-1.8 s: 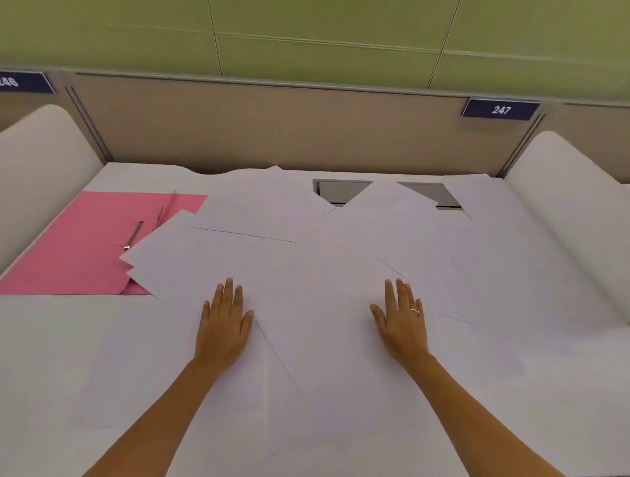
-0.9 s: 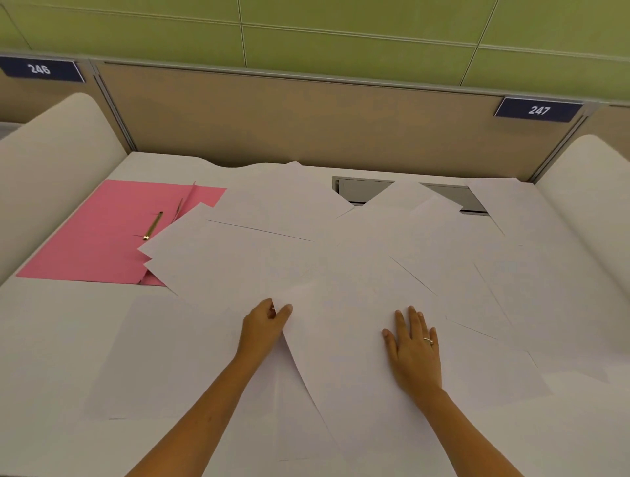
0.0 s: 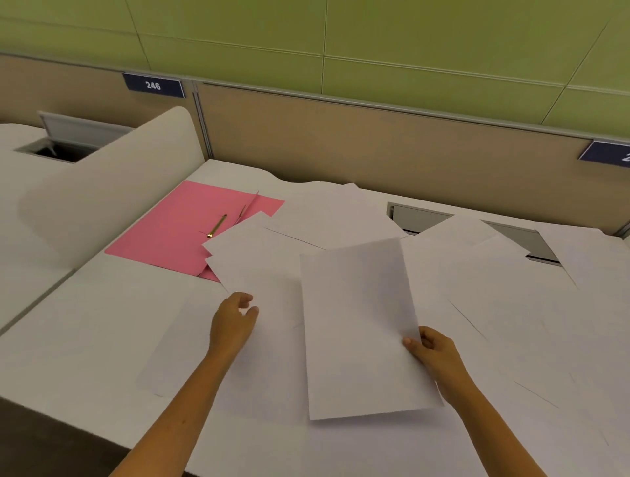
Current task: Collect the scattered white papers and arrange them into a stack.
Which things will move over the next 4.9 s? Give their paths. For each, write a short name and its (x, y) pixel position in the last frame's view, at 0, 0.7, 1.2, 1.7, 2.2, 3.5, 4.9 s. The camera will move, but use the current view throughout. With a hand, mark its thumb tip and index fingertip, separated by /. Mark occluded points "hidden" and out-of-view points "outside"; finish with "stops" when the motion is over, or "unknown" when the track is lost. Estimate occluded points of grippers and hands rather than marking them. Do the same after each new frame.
white paper sheet (growing stack): (362, 332) (319, 302) (315, 302) (315, 300) (224, 316) (104, 228) (305, 257)
white paper sheet: (231, 359) (231, 359) (231, 359) (214, 347) (161, 353) hidden hidden
left hand: (254, 305)/(249, 298) (209, 311)/(182, 304) (208, 308)/(182, 295) (190, 311)/(173, 296) (165, 290)/(162, 301) (168, 207)/(147, 196) (215, 241)/(200, 234)
right hand: (404, 338)/(403, 336) (373, 320)/(373, 321) (372, 320)/(372, 322) (372, 320)/(369, 321) (304, 314)/(304, 316) (254, 257)/(257, 248) (335, 284)/(359, 287)

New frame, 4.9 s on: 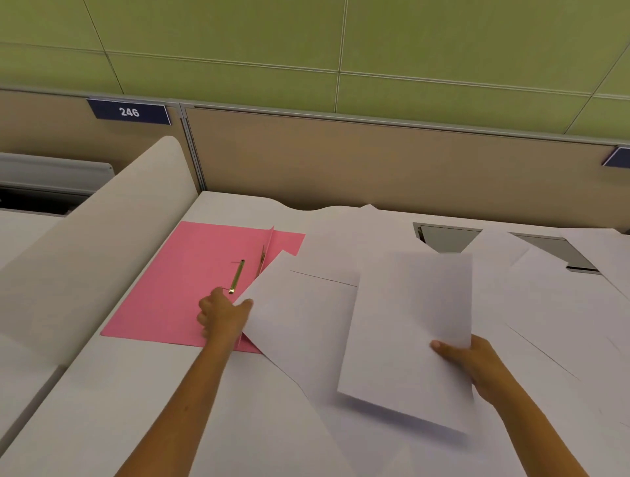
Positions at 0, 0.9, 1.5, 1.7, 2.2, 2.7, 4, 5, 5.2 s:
white paper sheet (growing stack): (411, 334) (401, 354) (397, 355) (401, 355) (400, 357) (407, 367) (397, 361) stops
white paper sheet: (300, 320) (298, 303) (249, 265) (268, 313) (275, 340) (295, 284) hidden hidden hidden
white paper sheet: hidden (312, 364) (247, 373) (266, 385) (278, 397) (274, 358) (274, 358) (264, 301) (286, 275)
left hand: (250, 303)/(226, 295) (263, 254)/(264, 251) (215, 212)/(222, 210) (221, 253)/(220, 249) (227, 299)/(205, 302) (254, 205)/(255, 210) (292, 289)/(283, 269) (220, 287)/(218, 283) (243, 260)/(241, 253)
right hand: (429, 350)/(434, 339) (422, 357)/(429, 350) (420, 358)/(428, 350) (419, 357)/(427, 350) (421, 357)/(429, 352) (428, 356)/(433, 346) (433, 349)/(432, 352) (434, 352)/(431, 356) (435, 349)/(434, 360)

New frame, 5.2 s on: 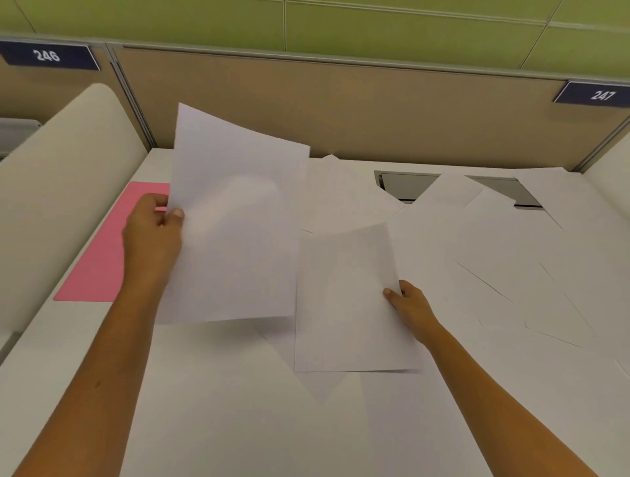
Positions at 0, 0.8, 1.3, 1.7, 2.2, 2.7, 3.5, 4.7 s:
white paper sheet (growing stack): (351, 300) (351, 295) (373, 297) (373, 296) (373, 296) (373, 297) (374, 296) (395, 320)
white paper sheet: (286, 278) (286, 278) (286, 278) (286, 278) (286, 278) (295, 284) (302, 279) (359, 283)
left hand: (183, 209)/(182, 202) (286, 274)/(275, 265) (256, 287)/(214, 275) (253, 286)/(222, 279) (270, 283)/(231, 276) (275, 282)/(239, 270) (300, 300)/(288, 291) (338, 328)/(330, 320)
right hand: (386, 285)/(386, 295) (386, 286)/(385, 281) (406, 286)/(407, 283) (407, 285)/(407, 281) (408, 285)/(409, 281) (409, 286)/(409, 281) (409, 286)/(408, 281) (424, 276)/(408, 291)

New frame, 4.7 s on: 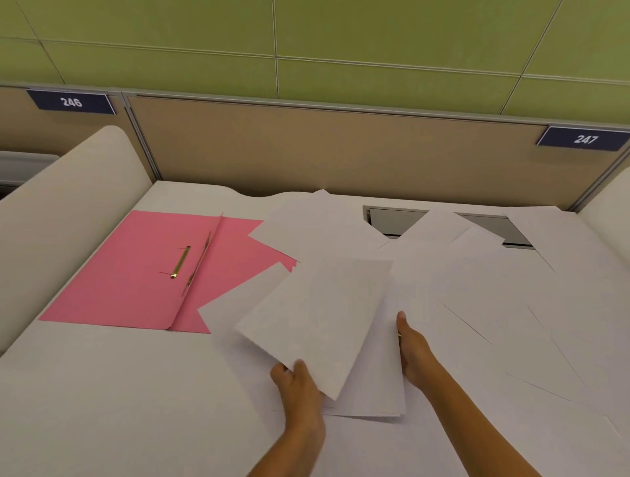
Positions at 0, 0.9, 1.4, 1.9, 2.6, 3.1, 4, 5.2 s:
white paper sheet (growing stack): (369, 359) (338, 317) (346, 334) (360, 347) (360, 345) (371, 353) (391, 287) (383, 269)
white paper sheet: (246, 349) (246, 349) (246, 349) (246, 349) (251, 334) (285, 299) hidden hidden
left hand: (303, 365)/(297, 355) (267, 294)/(267, 303) (271, 310)/(272, 302) (233, 320)/(203, 302) (239, 332)/(226, 315) (254, 288)/(247, 274) (282, 263)/(268, 254) (299, 246)/(286, 237)
right hand: (398, 314)/(384, 329) (375, 315)/(376, 300) (374, 322)/(379, 309) (385, 337)/(389, 328) (385, 337)/(389, 328) (375, 333)/(375, 331) (420, 282)/(422, 274) (411, 259)/(411, 257)

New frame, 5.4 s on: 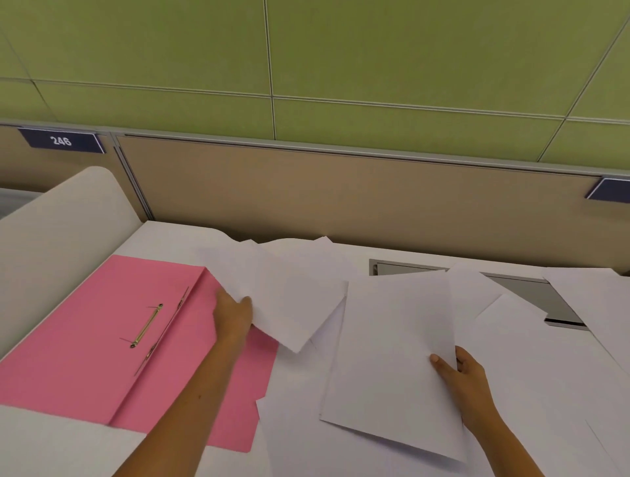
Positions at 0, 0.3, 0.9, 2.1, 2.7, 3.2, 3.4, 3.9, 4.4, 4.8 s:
white paper sheet (growing stack): (396, 359) (385, 393) outside (387, 352) (383, 351) (414, 372) (423, 405) (431, 448) (432, 446) (435, 451)
white paper sheet: (276, 290) (228, 305) (365, 365) hidden hidden hidden hidden hidden hidden hidden
white paper sheets: (320, 261) (320, 261) (320, 261) (320, 261) (320, 271) (293, 320) (293, 424) outside outside outside
left hand: (246, 301)/(235, 288) (201, 294)/(203, 285) (317, 333)/(324, 326) (287, 277)/(264, 263) (292, 273)/(282, 266) (231, 297)/(234, 297) (225, 360)/(228, 377) (224, 399)/(245, 404) (261, 397)/(273, 406) (277, 400)/(272, 397)
right hand: (433, 355)/(433, 350) (424, 388)/(423, 383) (431, 390)/(422, 400) (425, 338)/(422, 342) (424, 339)/(421, 340) (464, 377)/(459, 373) (478, 414)/(471, 409) (484, 448)/(479, 446) (481, 446)/(475, 443) (481, 447)/(474, 439)

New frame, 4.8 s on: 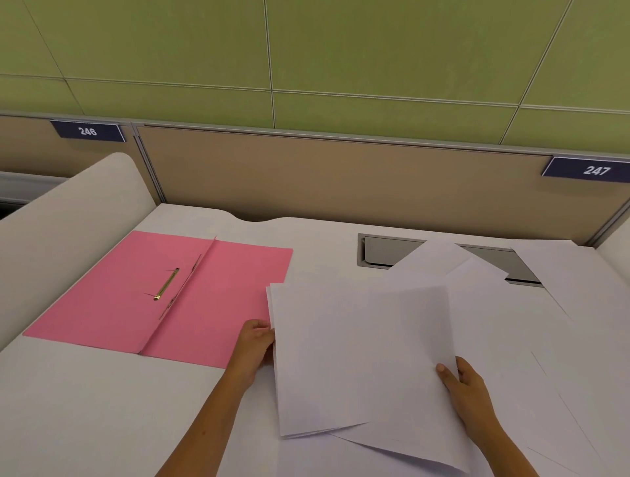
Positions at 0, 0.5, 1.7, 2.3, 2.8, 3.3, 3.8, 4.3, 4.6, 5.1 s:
white paper sheet (growing stack): (406, 372) (415, 380) (406, 379) (404, 411) (404, 406) outside (400, 404) (400, 392) (399, 393) (429, 372)
white paper sheets: (330, 356) (346, 357) hidden hidden hidden hidden hidden hidden hidden hidden
white paper sheet: (297, 371) (297, 371) (297, 371) (314, 363) (267, 274) (379, 369) hidden hidden hidden hidden
white paper sheet: hidden hidden outside outside outside outside outside outside outside (269, 425)
left hand: (278, 331)/(274, 331) (300, 328)/(291, 330) (307, 345)/(294, 324) (297, 366)/(287, 359) (220, 270)/(213, 259) (347, 306)/(342, 306) (350, 352)/(343, 341) outside/(300, 408) (294, 453)/(278, 419) (194, 356)/(196, 348)
right hand: (440, 364)/(437, 361) (440, 363)/(437, 363) (439, 367)/(449, 351) (441, 396)/(453, 380) (440, 396)/(453, 380) (470, 382)/(449, 385) (444, 398)/(447, 388) (442, 391)/(445, 378) (442, 392)/(446, 377) (479, 387)/(483, 375)

